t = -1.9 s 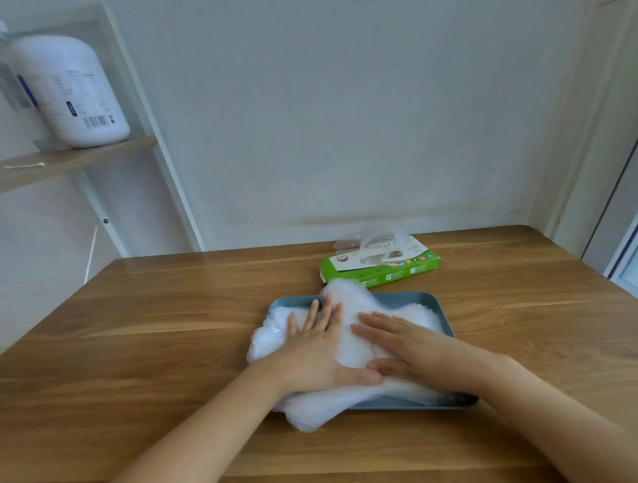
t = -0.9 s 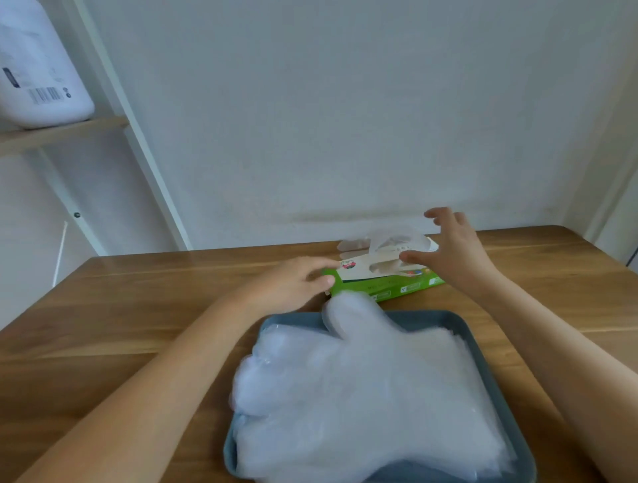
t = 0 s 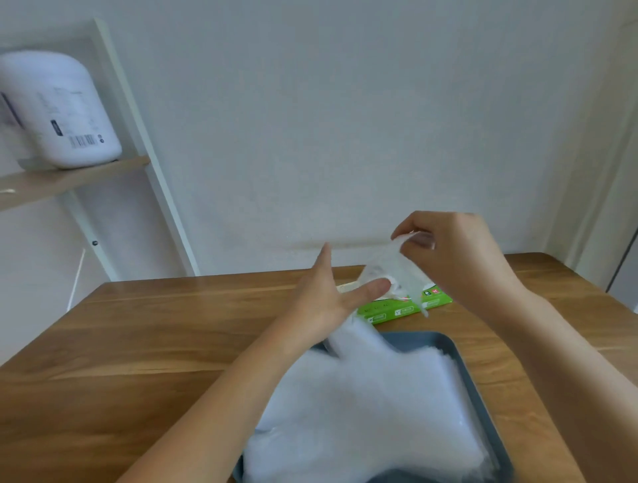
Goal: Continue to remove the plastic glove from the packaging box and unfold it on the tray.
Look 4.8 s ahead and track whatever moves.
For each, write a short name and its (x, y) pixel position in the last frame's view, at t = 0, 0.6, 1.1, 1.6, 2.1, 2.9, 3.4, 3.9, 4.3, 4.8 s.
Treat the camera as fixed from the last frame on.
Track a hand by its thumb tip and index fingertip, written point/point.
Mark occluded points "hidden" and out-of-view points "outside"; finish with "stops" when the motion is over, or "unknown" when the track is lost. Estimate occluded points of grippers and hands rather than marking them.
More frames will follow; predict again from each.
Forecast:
clear plastic glove: (391, 271) (390, 306) (336, 339) (348, 376) (350, 396) (354, 405) (348, 402) (357, 414) stops
green and white glove box: (394, 300) (394, 300) (394, 300) (394, 300) (394, 300) (394, 300) (394, 300) (394, 300) (371, 299) (379, 296)
left hand: (393, 287)/(333, 242) (374, 266)/(376, 278) (293, 292)/(276, 331) (316, 356)/(296, 370) (272, 346)/(267, 356) (370, 406)/(363, 357) (333, 447)/(308, 357) (317, 307)/(301, 290) (347, 308)/(349, 288) (349, 317)/(354, 291)
right hand: (409, 241)/(393, 243) (403, 250)/(412, 242) (418, 257)/(406, 308) (413, 329)/(429, 361) (420, 349)/(431, 363) (371, 398)/(363, 354) (381, 447)/(378, 360) (398, 281)/(401, 288) (373, 294)/(374, 293) (378, 298)/(381, 301)

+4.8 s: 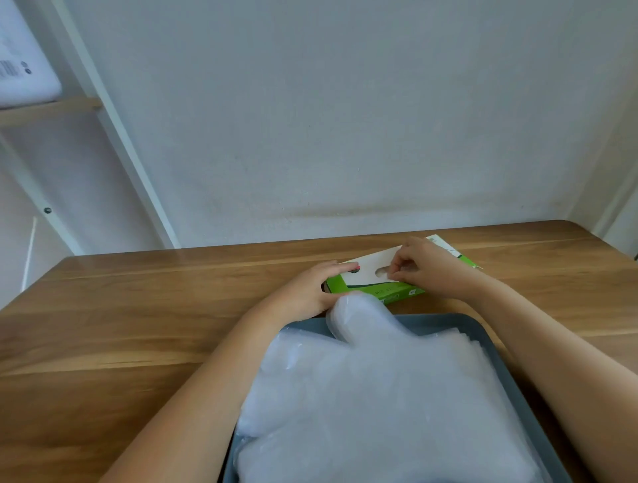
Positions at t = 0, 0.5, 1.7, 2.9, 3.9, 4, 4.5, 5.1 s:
clear plastic glove: (395, 273) (450, 219) (351, 308) (390, 295) (356, 319) (345, 343) (355, 392) (365, 397)
left hand: (356, 296)/(360, 265) (349, 296)/(357, 266) (319, 255)/(337, 273) (303, 303)/(283, 209) (272, 321)/(278, 330) (290, 341)/(278, 347) (301, 286)/(301, 291) (426, 442)/(413, 359)
right hand: (388, 274)/(391, 277) (488, 209)/(471, 195) (393, 440)/(364, 272) (416, 221)/(426, 241) (451, 237)/(472, 299) (451, 285)/(468, 335) (443, 361)/(457, 379) (415, 417)/(388, 352)

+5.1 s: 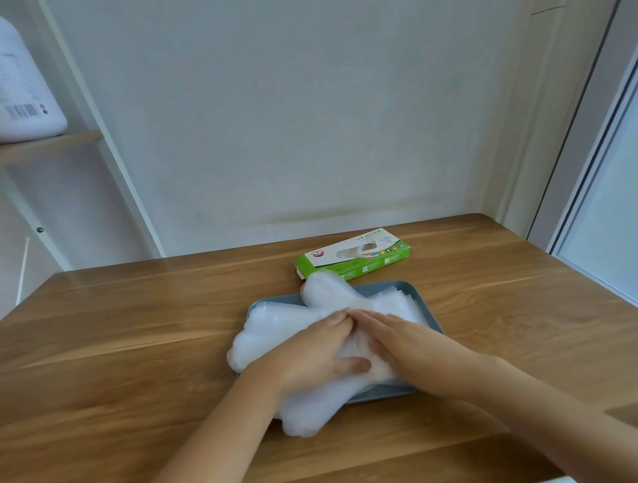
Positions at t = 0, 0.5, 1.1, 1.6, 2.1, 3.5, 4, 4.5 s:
clear plastic glove: hidden hidden hidden (350, 260) (367, 249) (325, 249) (343, 315) (330, 308)
left hand: (374, 358)/(365, 311) (307, 385)/(312, 305) (319, 261)/(321, 249) (321, 273)/(323, 250) (323, 275)/(327, 251) (308, 211)/(322, 223) (323, 262)/(223, 199) (303, 281)/(288, 304)
right hand: (366, 344)/(345, 305) (407, 371)/(378, 301) (360, 246)/(352, 250) (349, 260)/(349, 261) (363, 236)/(366, 240) (348, 307)/(321, 211) (347, 268)/(384, 273) (376, 204)/(393, 264)

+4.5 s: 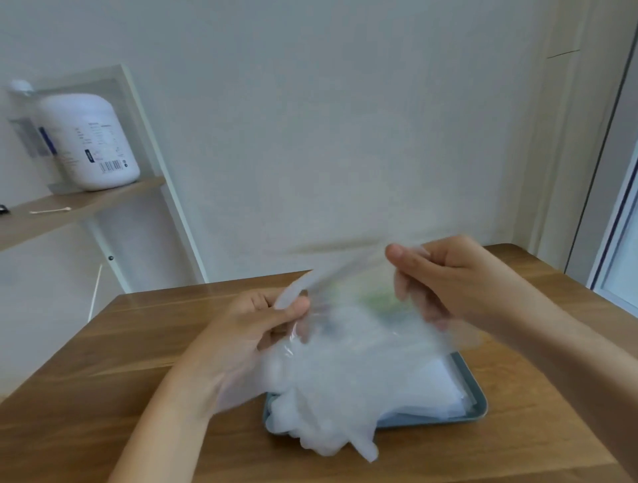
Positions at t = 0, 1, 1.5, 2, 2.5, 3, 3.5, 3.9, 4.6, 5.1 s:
clear plastic glove: (349, 334) (353, 380) (355, 380) (359, 381) (366, 387) stops
clear plastic glove: hidden (386, 274) (386, 274) (386, 274) (386, 274) (377, 277) (403, 239) (365, 255) (361, 313) (362, 315)
left hand: (322, 309)/(311, 328) (393, 364)/(401, 355) (393, 387)/(373, 324) (332, 386)/(335, 350) (333, 290)/(338, 280) (342, 302)/(341, 280) (344, 302)/(343, 282) (349, 232)/(360, 243) (345, 276)/(349, 289) (320, 255)/(293, 229)
right hand: (385, 243)/(401, 296) (390, 330)/(416, 347) (378, 372)/(363, 332) (422, 386)/(390, 331) (374, 281)/(369, 264) (368, 281)/(370, 282) (413, 198)/(409, 198) (356, 215)/(348, 228) (380, 270)/(374, 274) (345, 251)/(348, 259)

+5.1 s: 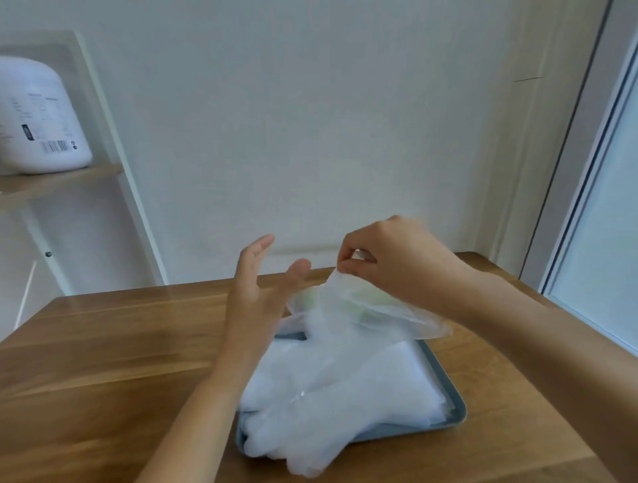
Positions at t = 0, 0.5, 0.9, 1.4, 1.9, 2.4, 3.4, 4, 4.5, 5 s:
clear plastic glove: (354, 324) (364, 305) (332, 366) (337, 391) (341, 392) (337, 390) (341, 386) (343, 375) stops
left hand: (311, 259)/(277, 230) (301, 288)/(311, 306) (309, 330)/(296, 348) (298, 319)/(292, 317) (350, 367)/(347, 337) (323, 360)/(342, 342) (334, 429)/(335, 339) (314, 314)/(313, 296) (317, 305)/(329, 292) (316, 306)/(331, 293)
right hand: (335, 256)/(336, 264) (331, 239)/(338, 250) (359, 296)/(369, 304) (374, 333)/(375, 336) (370, 347)/(362, 344) (326, 420)/(310, 403) (387, 412)/(357, 337) (373, 289)/(368, 289) (355, 293)/(365, 295) (349, 293)/(349, 293)

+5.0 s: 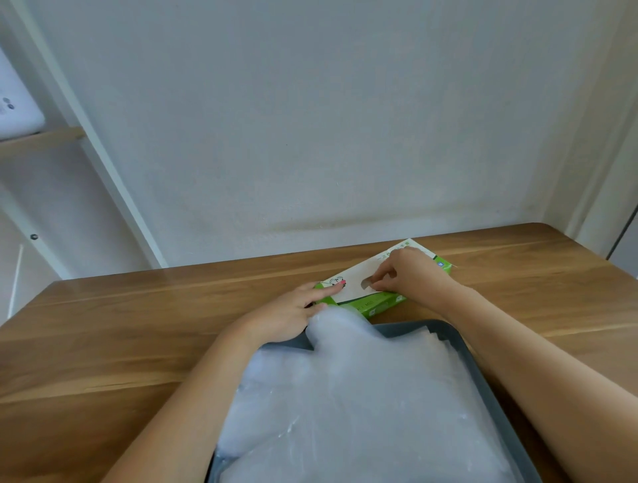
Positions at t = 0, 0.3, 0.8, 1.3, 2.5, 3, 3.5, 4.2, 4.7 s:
clear plastic glove: (373, 284) (376, 285) (392, 259) (390, 258) (390, 228) (369, 242) (383, 247) (383, 230) (385, 214)
left hand: (327, 300)/(347, 282) (327, 303)/(348, 285) (330, 305)/(349, 286) (329, 307)/(349, 285) (327, 313)/(347, 291) (306, 239)/(301, 235) (360, 248)/(360, 240) (372, 197)/(381, 216) (349, 236)/(368, 238)
right hand: (370, 282)/(370, 281) (376, 287)/(386, 292) (415, 237)/(415, 240) (415, 221)/(406, 226) (425, 146)/(417, 143) (385, 207)/(390, 206) (404, 199)/(397, 203) (408, 172)/(389, 188) (423, 174)/(420, 178)

